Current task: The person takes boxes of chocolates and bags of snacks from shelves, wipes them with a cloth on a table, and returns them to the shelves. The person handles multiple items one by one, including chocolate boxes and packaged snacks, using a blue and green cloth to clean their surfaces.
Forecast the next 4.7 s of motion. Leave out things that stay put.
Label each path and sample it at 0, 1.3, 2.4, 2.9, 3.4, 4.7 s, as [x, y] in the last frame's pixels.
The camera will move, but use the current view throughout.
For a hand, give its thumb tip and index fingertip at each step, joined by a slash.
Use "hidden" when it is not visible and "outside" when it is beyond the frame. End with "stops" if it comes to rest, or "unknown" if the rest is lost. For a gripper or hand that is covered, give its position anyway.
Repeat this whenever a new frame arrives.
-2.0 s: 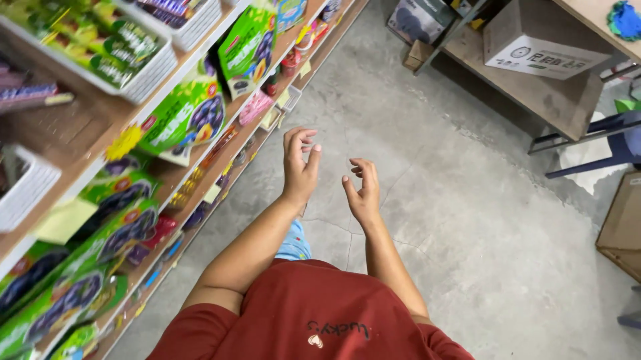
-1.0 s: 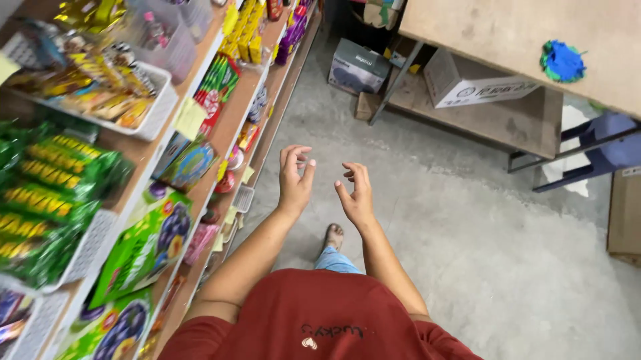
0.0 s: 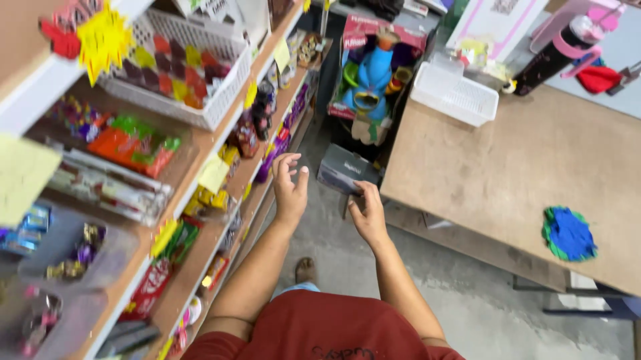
brown Dream Cake box: hidden outside outside outside outside [386, 73]
brown Dream Cake box: hidden outside outside outside outside [360, 68]
left hand: [304, 168]/[298, 155] outside [305, 6]/outside [314, 7]/outside [327, 4]/outside [363, 75]/[353, 68]
right hand: [351, 203]/[355, 183] outside outside outside outside [399, 77]/[386, 80]

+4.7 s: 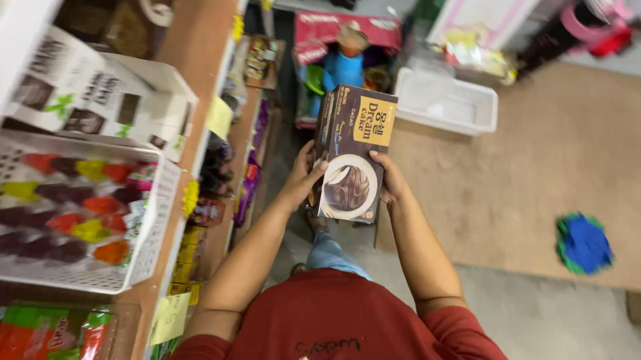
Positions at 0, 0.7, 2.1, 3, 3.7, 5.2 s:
brown Dream Cake box: [357, 152] [479, 187] [629, 189] [583, 170] [540, 151] [540, 151]
brown Dream Cake box: [322, 145] [434, 177] [514, 193] outside [554, 212] [584, 200]
blue and green cloth: [584, 244] [584, 244] [584, 244] [584, 244] [584, 244] [583, 197]
left hand: [326, 164]/[313, 142] [428, 183]/[420, 170] [504, 196]/[511, 205] [562, 233]/[570, 206] [499, 201]/[514, 177] [524, 205]/[534, 181]
right hand: [373, 153]/[357, 150] [487, 201]/[482, 190] [580, 214]/[620, 184] outside [612, 233]/[614, 204] [541, 207]/[560, 185]

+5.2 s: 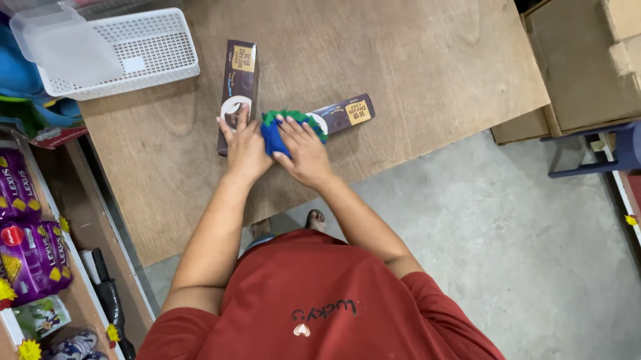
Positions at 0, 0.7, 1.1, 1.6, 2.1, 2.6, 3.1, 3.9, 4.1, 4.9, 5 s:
brown Dream Cake box: [322, 120] [311, 123] [320, 119] [307, 122] [307, 114] [308, 122] [325, 128] [296, 124] [286, 129] [296, 128] [294, 127]
blue and green cloth: [290, 133] [336, 112] [290, 143] [285, 145] [285, 146] [375, 113] [395, 118] [343, 112] [294, 132] [343, 109] [320, 115]
left hand: [276, 152]/[269, 123] [276, 154]/[265, 125] [281, 150]/[272, 123] [272, 119]/[262, 119] [268, 117]/[262, 112] [242, 131]/[254, 107] [252, 129]/[267, 114] [268, 163]/[253, 111] [277, 164]/[267, 123] [295, 141]/[277, 102] [301, 136]/[281, 97]
right hand: [279, 152]/[282, 122] [325, 130]/[336, 102] [291, 157]/[296, 129] [284, 158]/[298, 123] [282, 161]/[292, 124] [385, 107]/[355, 96] [401, 123]/[394, 92] [331, 119]/[347, 94] [301, 128]/[320, 98] [352, 113]/[345, 88] [322, 120]/[330, 95]

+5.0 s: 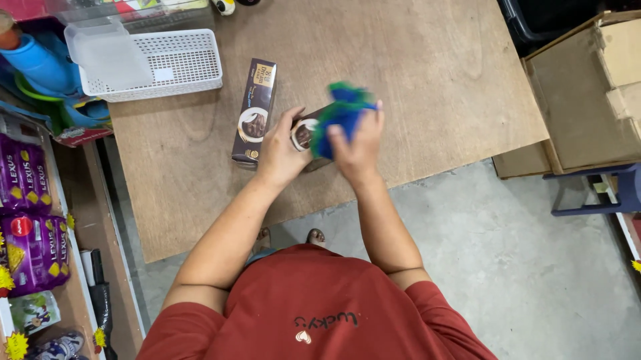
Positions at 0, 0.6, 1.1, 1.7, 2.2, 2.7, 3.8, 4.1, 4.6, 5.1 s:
brown Dream Cake box: [254, 111] [254, 111] [254, 111] [254, 111] [254, 111] [241, 110] [167, 194] [174, 178] [169, 155] [147, 143]
brown Dream Cake box: [314, 133] [336, 135] [324, 137] [302, 148] [292, 145] [306, 172] stops
blue and green cloth: [343, 120] [335, 135] [344, 129] [331, 134] [334, 129] [284, 176] [236, 136] [203, 167] [177, 181] [180, 205]
left hand: [316, 144]/[300, 106] [323, 148]/[311, 119] [314, 165]/[303, 142] [291, 169]/[282, 134] [271, 179]/[255, 138] [252, 163]/[216, 144] [214, 195]/[184, 175] [207, 193]/[181, 178] [185, 194]/[168, 174] [175, 191]/[184, 175]
right hand: [338, 130]/[346, 107] [315, 148]/[326, 122] [334, 140]/[354, 107] [327, 138]/[342, 117] [326, 132]/[340, 108] [292, 174]/[287, 169] [240, 133]/[242, 99] [218, 167]/[211, 135] [197, 195]/[192, 161] [207, 211]/[219, 180]

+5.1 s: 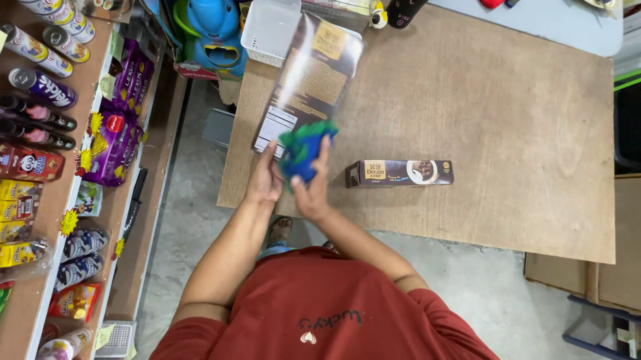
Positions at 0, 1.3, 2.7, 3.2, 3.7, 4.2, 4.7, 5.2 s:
brown Dream Cake box: [309, 88] [337, 145] [387, 93] [460, 100] [396, 161] [375, 164] [374, 159] [352, 164]
brown Dream Cake box: [400, 173] [400, 173] [400, 173] [409, 153] [395, 130] [399, 135] [391, 131] [353, 142]
blue and green cloth: [304, 150] [410, 95] [551, 134] stops
left hand: [275, 146]/[284, 136] [286, 158]/[306, 166] [343, 109]/[353, 115] [394, 174]/[384, 134] [339, 146]/[339, 118] [341, 139]/[338, 118] [322, 135]/[325, 119] [296, 141]/[297, 124]
right hand: [299, 170]/[319, 147] [399, 137]/[394, 110] [484, 135]/[488, 131] [449, 130]/[469, 110] [414, 182]/[416, 142] [387, 178]/[386, 147] [399, 181]/[436, 133] [376, 180]/[394, 142]

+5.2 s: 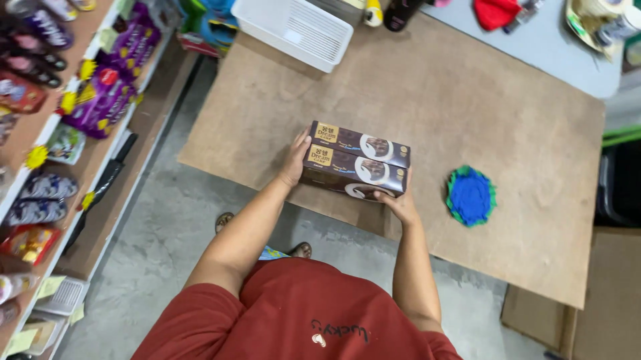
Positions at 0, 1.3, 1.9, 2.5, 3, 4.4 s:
brown Dream Cake box: [355, 173] [93, 14] outside outside outside outside
brown Dream Cake box: [361, 145] outside outside outside outside outside
left hand: [308, 138]/[313, 125] [53, 58]/outside outside outside outside outside
right hand: [374, 196]/[399, 165] [161, 13]/outside outside outside outside outside

